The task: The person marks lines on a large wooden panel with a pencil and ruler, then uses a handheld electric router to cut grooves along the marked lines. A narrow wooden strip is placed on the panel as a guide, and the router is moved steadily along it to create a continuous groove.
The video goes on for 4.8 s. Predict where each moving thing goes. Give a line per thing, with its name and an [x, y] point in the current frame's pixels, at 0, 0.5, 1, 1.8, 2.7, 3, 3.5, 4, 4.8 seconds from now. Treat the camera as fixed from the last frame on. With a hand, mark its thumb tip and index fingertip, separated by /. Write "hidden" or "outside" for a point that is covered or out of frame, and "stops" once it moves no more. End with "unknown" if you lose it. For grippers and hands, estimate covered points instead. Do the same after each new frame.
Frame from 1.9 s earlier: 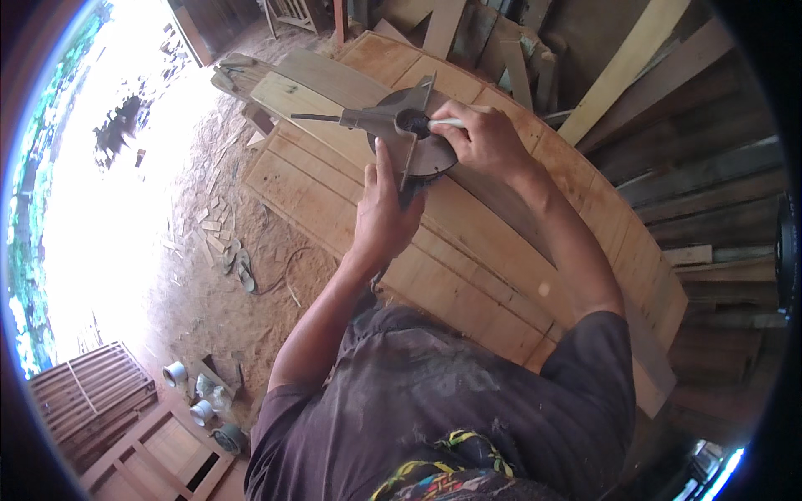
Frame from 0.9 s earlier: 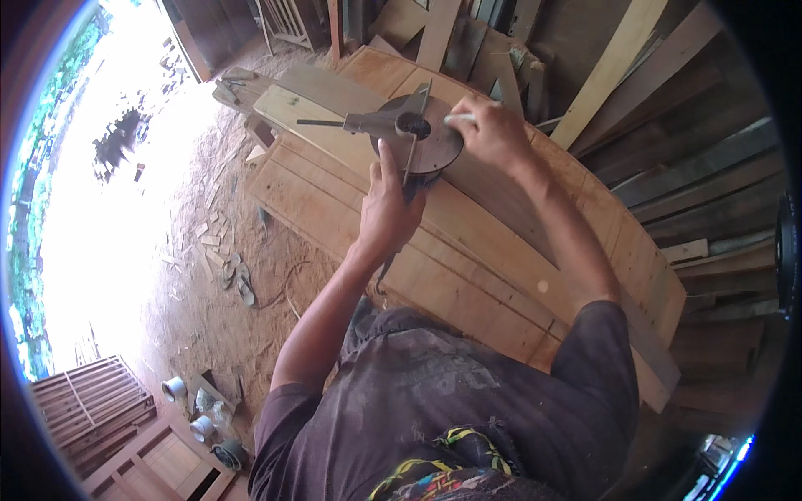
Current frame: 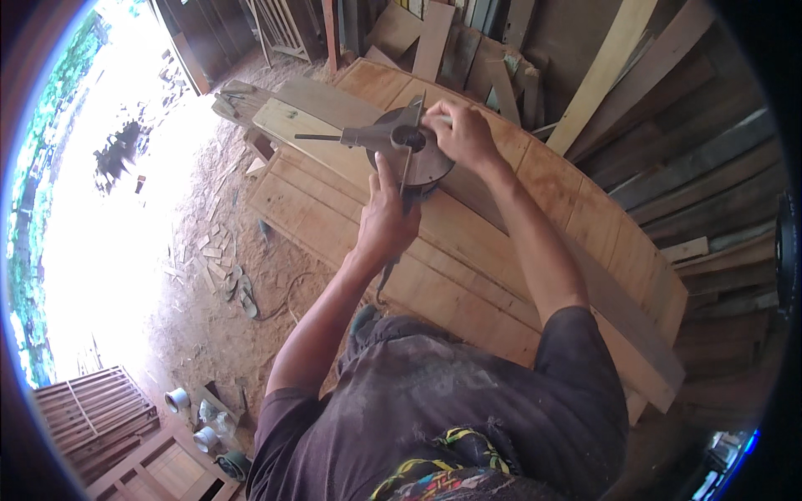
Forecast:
blue and silver electric router: [406, 149] [406, 150] [406, 146] [406, 147] [420, 168] stops
small white stick: [437, 119] [437, 111] [453, 139] hidden [500, 201] [303, 262] [264, 232] [245, 126] hidden
left hand: [413, 205]/[374, 154] [411, 209]/[374, 155] [408, 211]/[374, 158] [416, 206]/[378, 151] [409, 221]/[376, 173] [304, 260]/[335, 259] [268, 225]/[276, 231] [246, 128]/[246, 133] [256, 100]/[251, 102]
right hand: [429, 114]/[433, 114] [425, 110]/[430, 111] [441, 139]/[446, 138] [431, 156]/[439, 154] [495, 215]/[501, 202] [314, 278]/[321, 264] [316, 270]/[322, 260] [341, 255]/[351, 258] [341, 243]/[347, 252]

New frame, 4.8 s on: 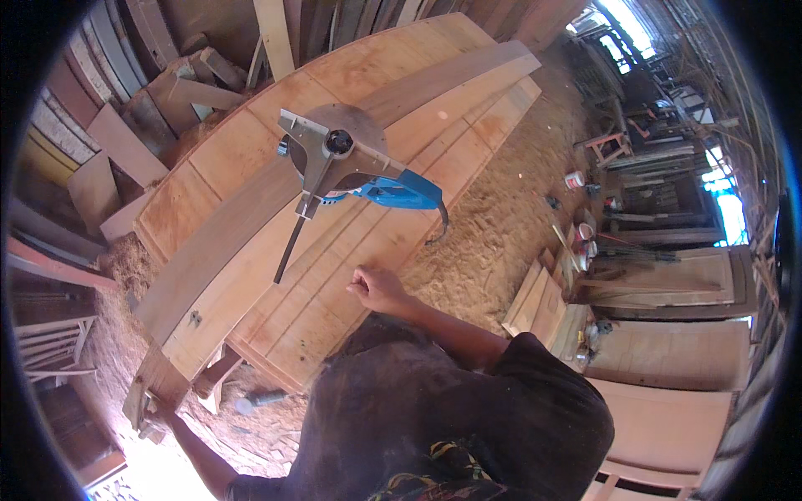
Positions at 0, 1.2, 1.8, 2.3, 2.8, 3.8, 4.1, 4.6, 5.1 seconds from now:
blue and silver electric router: [347, 163] [335, 160] [353, 101] [208, 109] [152, 204] [146, 261] [147, 261] [154, 246] [190, 204]
left hand: [142, 387]/[143, 395] [286, 124]/[262, 161] [246, 173]/[265, 129] [389, 279]/[379, 287] [255, 247]/[226, 274] stops
right hand: [349, 287]/[359, 282] [371, 180]/[363, 206] [447, 117]/[416, 121] [271, 108]/[259, 101] [200, 188]/[193, 186] [185, 232]/[179, 230] [187, 229]/[180, 229] [198, 215]/[191, 217] [240, 180]/[233, 180]

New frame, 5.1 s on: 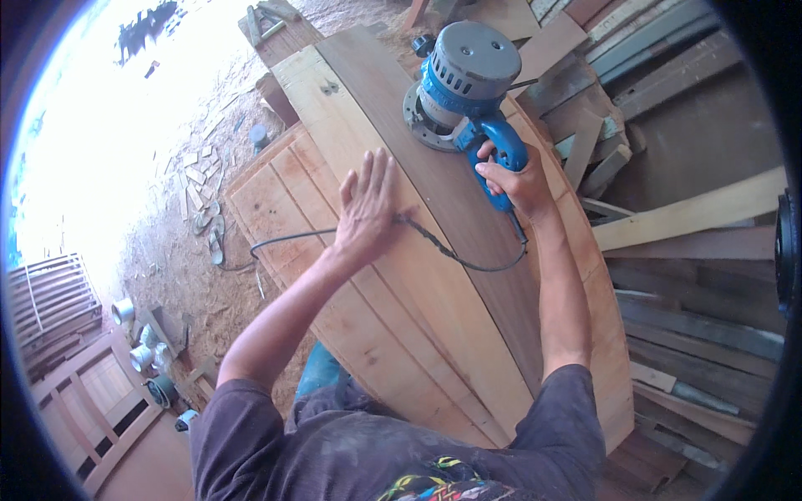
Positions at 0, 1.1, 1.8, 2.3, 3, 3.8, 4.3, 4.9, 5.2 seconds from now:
blue and silver electric router: [461, 95] [561, 279] [575, 322] [587, 369] [596, 425] [589, 446] [595, 452] [600, 463] [598, 469]
left hand: [411, 204]/[387, 156] [487, 374]/[480, 342] [496, 415]/[491, 395] [509, 432]/[507, 417] [527, 460]/[532, 451] [534, 481]/[539, 474] [541, 481]/[545, 475] [553, 481]/[558, 475] [557, 485]/[559, 478]
right hand: [481, 166]/[483, 158] [556, 331]/[559, 324] [568, 359]/[571, 353] [576, 396]/[578, 392] [586, 438]/[588, 434] [592, 451]/[596, 446] [591, 461]/[593, 458] [590, 479]/[593, 476] [591, 485]/[593, 483]

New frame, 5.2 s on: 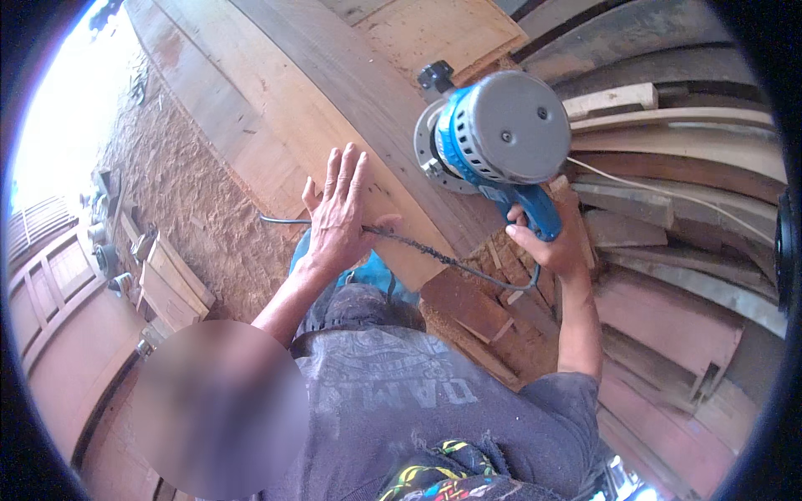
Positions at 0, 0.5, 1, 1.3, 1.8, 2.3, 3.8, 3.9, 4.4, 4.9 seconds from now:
blue and silver electric router: [491, 140] [478, 113] [469, 102] [457, 89] [437, 66] [419, 43] [379, 11] [376, 8] outside outside
left hand: [395, 217]/[360, 154] [383, 182]/[359, 118] [383, 187]/[363, 124] [381, 189]/[365, 126] [385, 194]/[369, 132] [382, 192]/[373, 133] [259, 34]/[253, 5] unknown
right hand: [512, 228]/[515, 219] [498, 205]/[501, 195] [487, 192]/[490, 182] [478, 178]/[480, 168] [459, 150]/[461, 141] [443, 124]/[444, 115] [393, 70]/[397, 63] [389, 67]/[394, 60] [373, 51]/[377, 44] [355, 33]/[358, 27]

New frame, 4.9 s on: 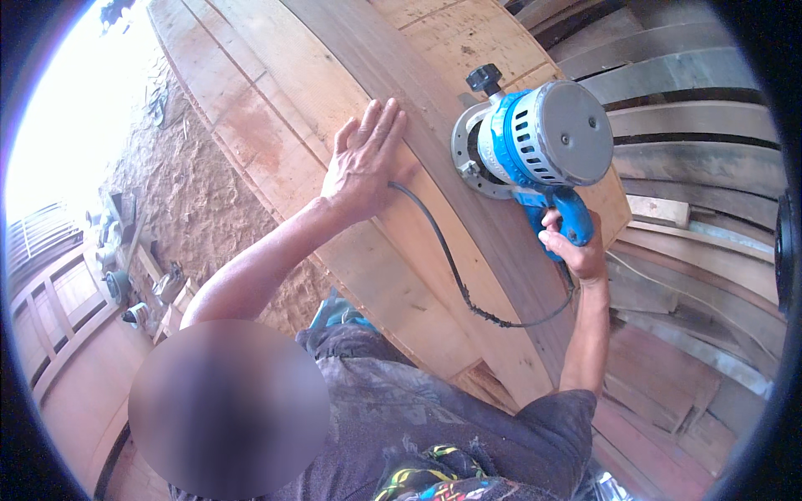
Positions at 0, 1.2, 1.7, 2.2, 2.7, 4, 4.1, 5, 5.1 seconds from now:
blue and silver electric router: [531, 142] [479, 68] [469, 47] [445, 26] [431, 10] outside outside outside outside
left hand: [411, 164]/[399, 112] [407, 167]/[403, 110] [411, 179]/[410, 113] outside outside [306, 13]/outside [305, 14]/outside outside outside
right hand: [544, 235]/[547, 227] [506, 148]/[511, 140] [488, 121]/[492, 109] [459, 98]/[465, 91] [445, 79]/[450, 73] [389, 17]/[396, 13] [388, 15]/[394, 12] outside outside

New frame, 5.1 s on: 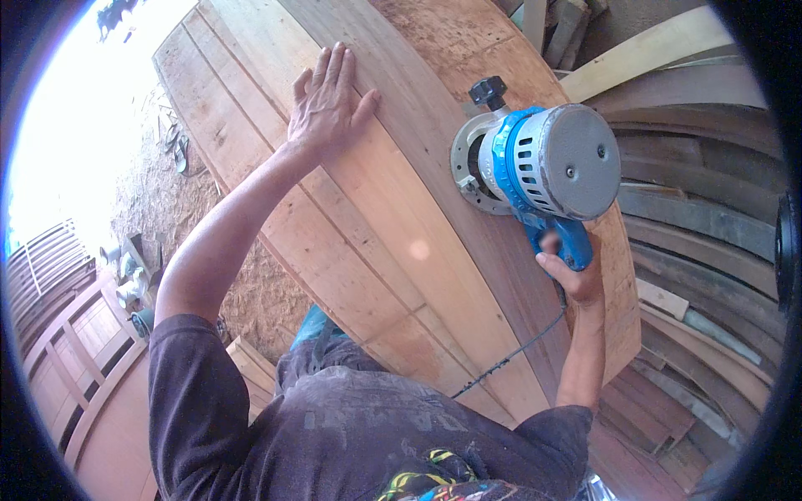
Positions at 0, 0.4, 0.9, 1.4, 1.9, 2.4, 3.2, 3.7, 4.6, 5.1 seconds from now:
blue and silver electric router: [536, 165] [523, 145] [501, 117] [483, 96] [469, 76] [449, 55] [438, 35] [442, 31] outside outside
left hand: [372, 92]/[344, 50] [376, 101]/[348, 58] [383, 112]/[357, 71] [389, 122]/[364, 79] unknown
right hand: [541, 256]/[546, 249] [531, 235]/[536, 229] [512, 205]/[517, 198] [495, 180]/[500, 171] [484, 160]/[488, 148] [466, 133]/[470, 121] [452, 102]/[456, 93] [452, 92]/[457, 84] [433, 44]/[437, 37] [412, 21]/[415, 14]

